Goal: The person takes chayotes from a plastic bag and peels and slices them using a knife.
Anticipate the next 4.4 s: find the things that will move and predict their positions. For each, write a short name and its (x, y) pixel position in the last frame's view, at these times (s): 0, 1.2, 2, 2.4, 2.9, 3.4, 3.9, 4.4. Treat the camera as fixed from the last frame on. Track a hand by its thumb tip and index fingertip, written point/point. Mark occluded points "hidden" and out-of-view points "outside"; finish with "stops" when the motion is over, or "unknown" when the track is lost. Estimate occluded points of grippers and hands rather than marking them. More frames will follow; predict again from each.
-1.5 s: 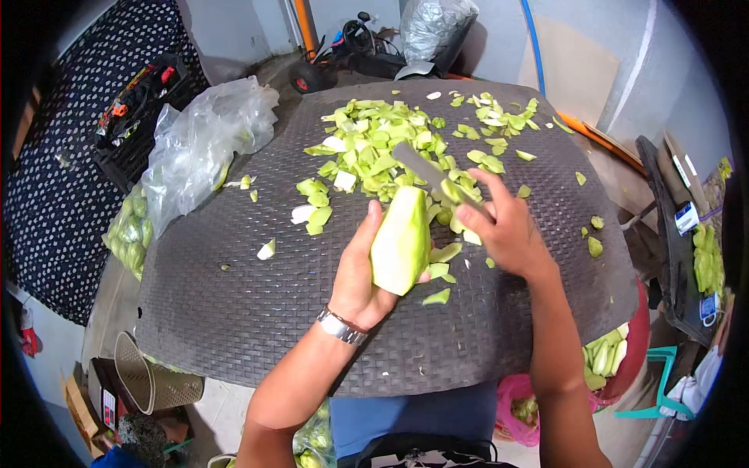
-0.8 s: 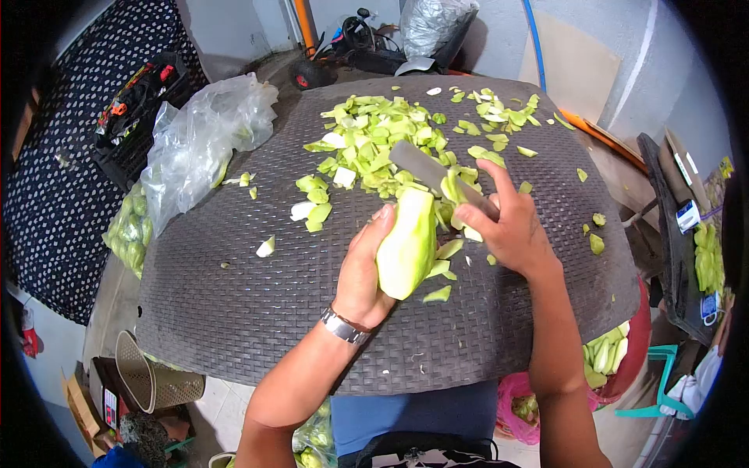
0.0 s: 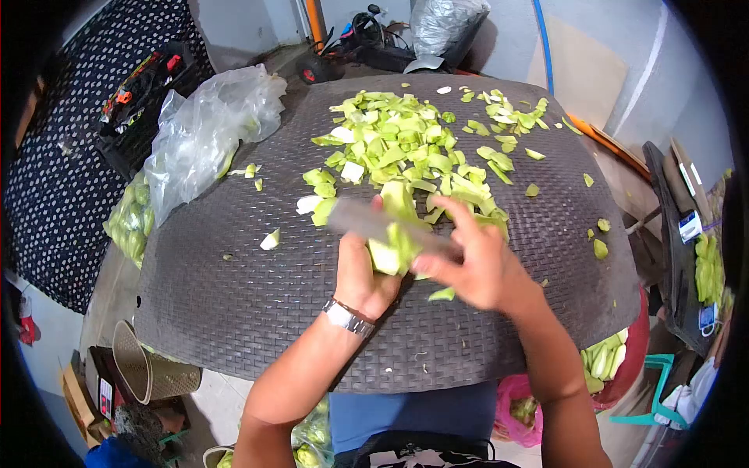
knife with black handle: (412, 235) (400, 265) (471, 190) (402, 263) (444, 216) (420, 258) (423, 253) (427, 245)
peeled pale green chayote: (394, 229) (401, 225) (401, 232) (397, 223) (405, 246) (406, 231) (411, 225) (412, 238)
left hand: (361, 203)/(394, 196) (373, 202)/(412, 207) (376, 195)/(414, 200) (377, 202)/(410, 205) (382, 208)/(415, 203) (380, 202)/(418, 201) (385, 201)/(415, 202) (381, 215)/(411, 210)
right hand: (416, 267)/(444, 201) (401, 293)/(426, 204) (475, 209)/(495, 181) (404, 286)/(425, 201) (449, 247)/(463, 191) (425, 285)/(442, 193) (432, 273)/(442, 187) (431, 271)/(451, 192)

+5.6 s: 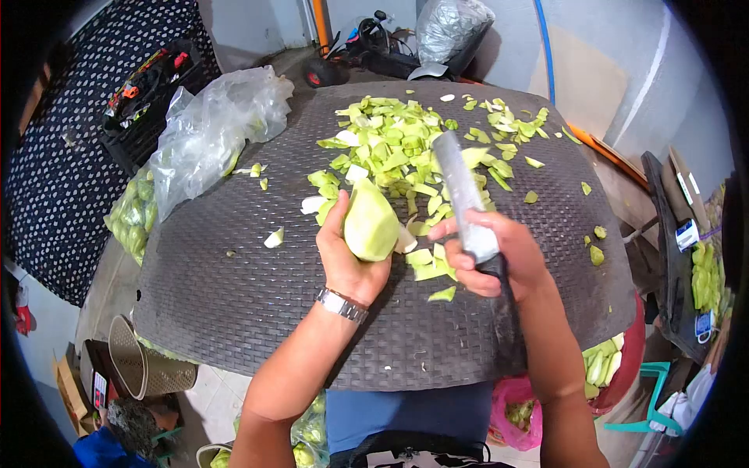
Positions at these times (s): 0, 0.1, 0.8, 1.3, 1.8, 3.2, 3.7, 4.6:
knife with black handle: (474, 222) (485, 216) (552, 177) (511, 210) (550, 198) (376, 284) (375, 281) (380, 276)
peeled pale green chayote: (370, 221) (370, 219) (370, 224) (385, 231) (390, 237) (378, 231) (378, 231) (387, 239)
left hand: (341, 193)/(365, 186) (339, 190)/(364, 186) (338, 188)/(372, 194) (360, 188)/(384, 201) (374, 194)/(400, 201) (354, 194)/(384, 197) (354, 195)/(377, 191) (368, 200)/(384, 194)
right hand: (473, 207)/(439, 237) (491, 193)/(448, 225) (525, 193)/(534, 198) (518, 231)/(525, 233) (533, 222)/(524, 211) (370, 313)/(408, 206) (366, 307)/(405, 205) (376, 300)/(407, 212)

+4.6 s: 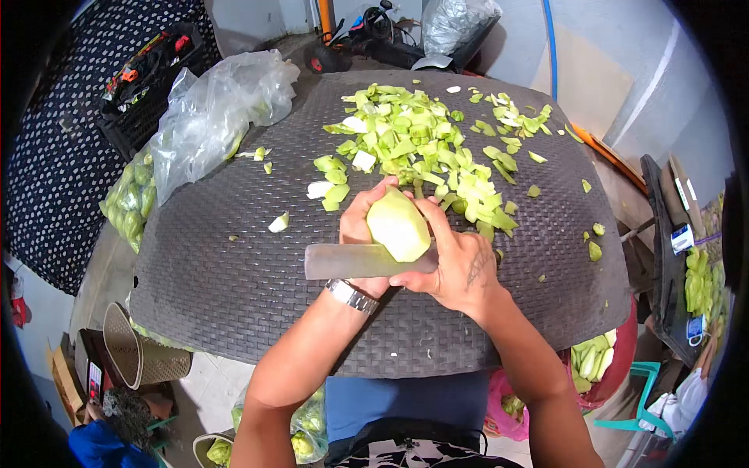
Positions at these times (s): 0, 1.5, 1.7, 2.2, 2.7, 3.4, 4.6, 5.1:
knife with black handle: (392, 262) (369, 238) (369, 235) (366, 228) (407, 192) (442, 170) (450, 189) (452, 196)
peeled pale green chayote: (398, 226) (388, 230) (394, 234) (390, 229) (424, 315) stops
rounded peeled chayote half: hidden (391, 225) (397, 228) (392, 227) (467, 338) hidden hidden hidden
left hand: (381, 186)/(397, 181) (360, 190)/(371, 187) (367, 190)/(379, 186) (369, 186)/(397, 175) (357, 191)/(393, 193) (367, 189)/(403, 193) (403, 186)/(413, 207) (380, 179)/(413, 195)
right hand: (388, 286)/(419, 199) (412, 259)/(404, 201) (416, 256)/(408, 198) (421, 255)/(415, 190) (436, 231)/(438, 185) (453, 204)/(460, 179) (458, 209)/(476, 188) (457, 214)/(476, 189)

